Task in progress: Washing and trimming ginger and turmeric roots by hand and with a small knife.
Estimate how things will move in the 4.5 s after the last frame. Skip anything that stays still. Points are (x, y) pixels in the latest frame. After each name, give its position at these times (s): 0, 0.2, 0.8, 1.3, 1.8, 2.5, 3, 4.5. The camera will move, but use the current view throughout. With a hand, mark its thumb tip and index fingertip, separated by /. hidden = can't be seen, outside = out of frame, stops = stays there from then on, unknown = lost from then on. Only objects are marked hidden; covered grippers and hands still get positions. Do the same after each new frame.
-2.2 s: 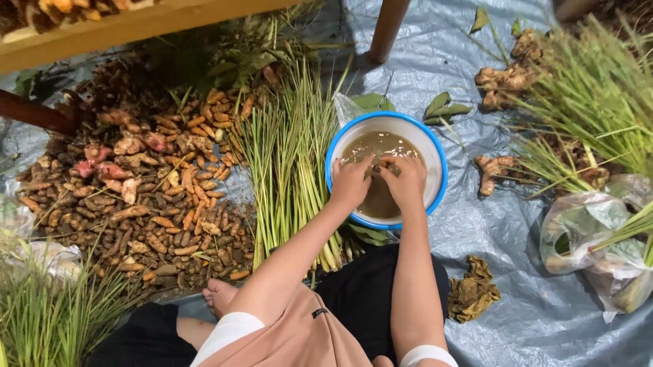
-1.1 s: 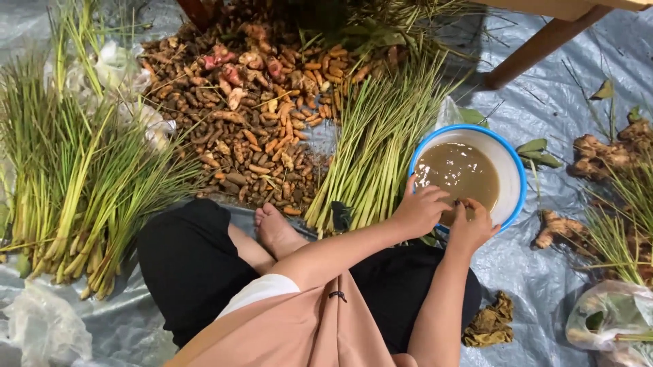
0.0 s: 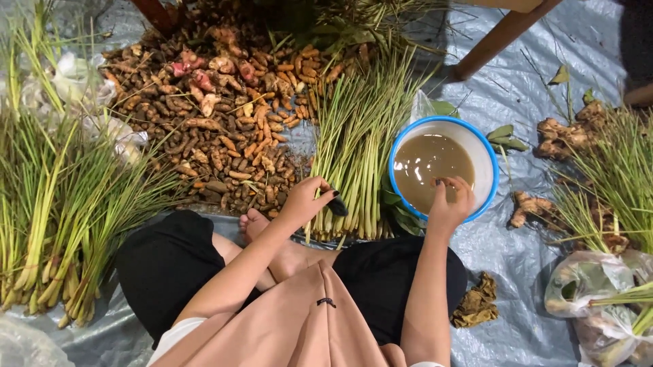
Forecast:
small orange turmeric root: (444, 182) (385, 199) (345, 230) (342, 205) (343, 206) hidden hidden hidden
dark green cloth: (337, 206) (335, 193) (334, 215) (343, 208) (342, 209) (348, 197) (336, 204) (347, 202)
left hand: (332, 190)/(327, 194) (336, 188)/(333, 193) (338, 194)/(342, 196) (333, 205)/(344, 200) (333, 180)/(336, 189) (345, 189)/(351, 193) (324, 187)/(326, 186) (344, 203)/(346, 209)
right hand: (437, 183)/(444, 180) (387, 195)/(385, 198) (347, 234)/(346, 221) (350, 204)/(348, 195) (372, 202)/(368, 193) (350, 194)/(349, 192) (336, 211)/(341, 203) (360, 201)/(355, 194)

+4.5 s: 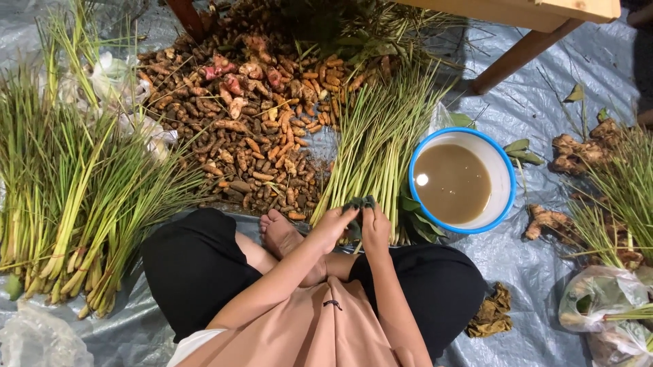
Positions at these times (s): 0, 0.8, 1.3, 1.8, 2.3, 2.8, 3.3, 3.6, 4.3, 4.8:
dark green cloth: (358, 207) (351, 211) (360, 207) (356, 215) (360, 206) (348, 203) (347, 203) (345, 207) (347, 214) (346, 217)
left hand: (353, 209)/(354, 215) (347, 214)/(346, 212) (342, 209)/(344, 209) (347, 215)/(346, 213) (342, 208)/(347, 203) (349, 210)/(351, 204) (343, 204)/(338, 201) (335, 193)/(346, 202) (345, 205)/(353, 209) (352, 214)/(358, 218)
right hand: (370, 206)/(365, 200) (362, 210)/(362, 202) (378, 209)/(374, 201) (365, 214)/(359, 208) (373, 205)/(372, 201) (357, 210)/(359, 199) (353, 214)/(354, 205) (360, 215)/(360, 205) (356, 214)/(358, 195) (358, 209)/(356, 198)

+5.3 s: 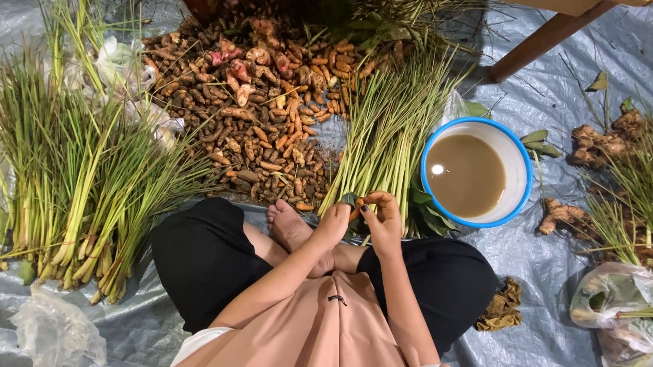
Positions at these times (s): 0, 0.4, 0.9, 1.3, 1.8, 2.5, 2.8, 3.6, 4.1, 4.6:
small orange turmeric root: (356, 210) (355, 211) (363, 200) (358, 195) (359, 195) (361, 195) (362, 194) (355, 198) (352, 205) (355, 207)
dark green cloth: (349, 202) (348, 203) (353, 210) (362, 205) (355, 200) (362, 202) (358, 198) (352, 196) (347, 200) (357, 200)
left hand: (346, 204)/(354, 213) (344, 202)/(353, 220) (352, 203)/(359, 200) (348, 196)/(348, 202) (345, 207)/(349, 212) (357, 214)/(354, 211) (349, 212)/(348, 202) (346, 200)/(345, 193) (341, 199)/(344, 194) (345, 197)/(350, 194)
right hand: (364, 208)/(371, 198) (358, 210)/(360, 199) (391, 196)/(370, 189) (388, 202)/(386, 198) (360, 204)/(373, 194) (383, 189)/(374, 186) (379, 187)/(366, 187) (368, 197)/(363, 190) (361, 212)/(361, 193) (375, 197)/(370, 196)

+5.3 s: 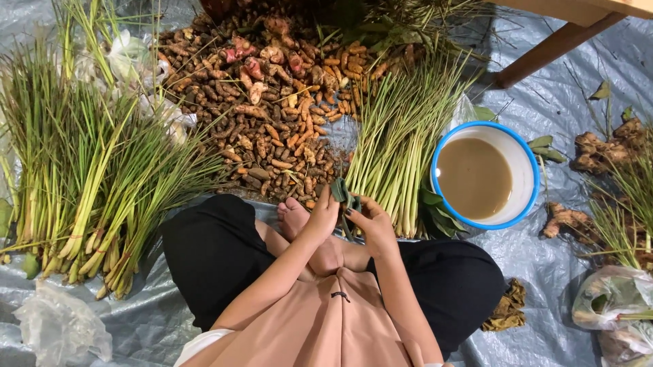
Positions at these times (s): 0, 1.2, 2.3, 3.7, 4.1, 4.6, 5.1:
small orange turmeric root: hidden (353, 195) (353, 208) (348, 209) (347, 206) hidden hidden
dark green cloth: (344, 196) (349, 194) (347, 201) (351, 207) (355, 204) (349, 207) (350, 210)
left hand: (339, 190)/(339, 182) (341, 198)/(346, 182) (336, 202)/(340, 213) (344, 208)/(339, 219) (342, 202)/(342, 213) (338, 203)/(348, 200) (338, 207)/(346, 212)
right hand: (346, 211)/(349, 197) (361, 199)/(361, 193) (357, 206)/(351, 208) (359, 195)/(355, 197) (368, 198)/(362, 197) (351, 211)/(351, 198) (357, 205)/(348, 202)

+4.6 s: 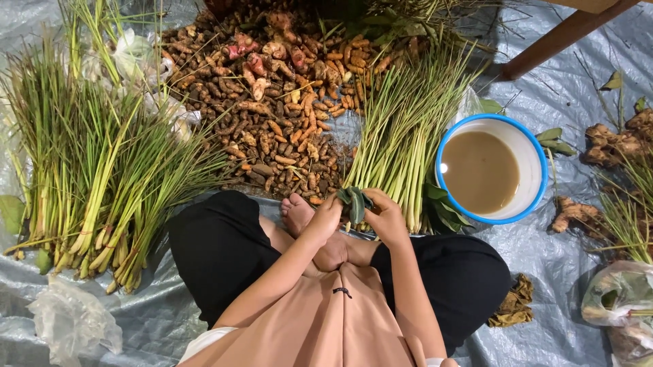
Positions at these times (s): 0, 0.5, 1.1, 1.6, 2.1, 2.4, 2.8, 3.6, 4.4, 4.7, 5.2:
dark green cloth: (354, 202) (355, 205) (357, 198) (359, 201) (366, 196) stops
left hand: (343, 198)/(353, 195) (344, 202)/(351, 207) (346, 202)/(344, 190) (344, 195)/(354, 194) (355, 206)/(360, 186) (355, 203)/(345, 185) (348, 196)/(351, 191) (351, 202)/(355, 188) (352, 203)/(357, 190) (356, 209)/(365, 194) (356, 209)/(357, 189)
right hand: (356, 206)/(357, 193) (363, 201)/(354, 197) (362, 193)/(367, 185) (358, 202)/(356, 198) (375, 195)/(377, 189) (372, 196)/(371, 192) (365, 204)/(364, 197) (367, 196)/(368, 189) (375, 194)/(373, 187) (377, 193)/(372, 196) (368, 195)/(368, 192)

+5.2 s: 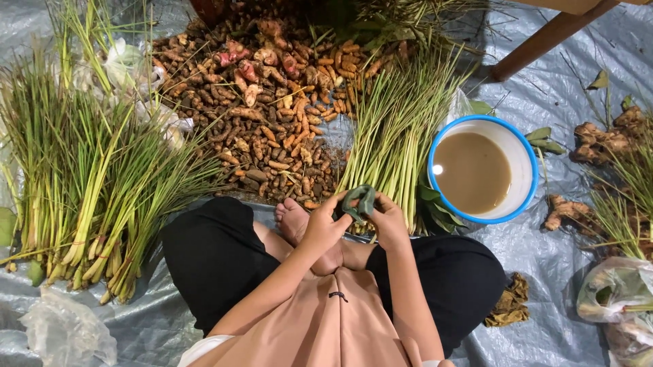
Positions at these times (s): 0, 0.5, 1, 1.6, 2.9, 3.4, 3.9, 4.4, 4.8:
left hand: (351, 214)/(351, 194) (347, 210)/(352, 199) (350, 207)/(351, 197) (349, 208)/(353, 198) (347, 210)/(352, 199) (345, 204)/(350, 193) (341, 202)/(347, 201) (344, 205)/(345, 211) (349, 212)/(351, 201)
right hand: (362, 200)/(362, 197) (371, 197)/(362, 195) (364, 206)/(371, 209) (365, 201)/(368, 205) (368, 202)/(363, 209) (357, 210)/(361, 202) (366, 193)/(361, 194) (365, 197)/(361, 197) (363, 199)/(361, 201)

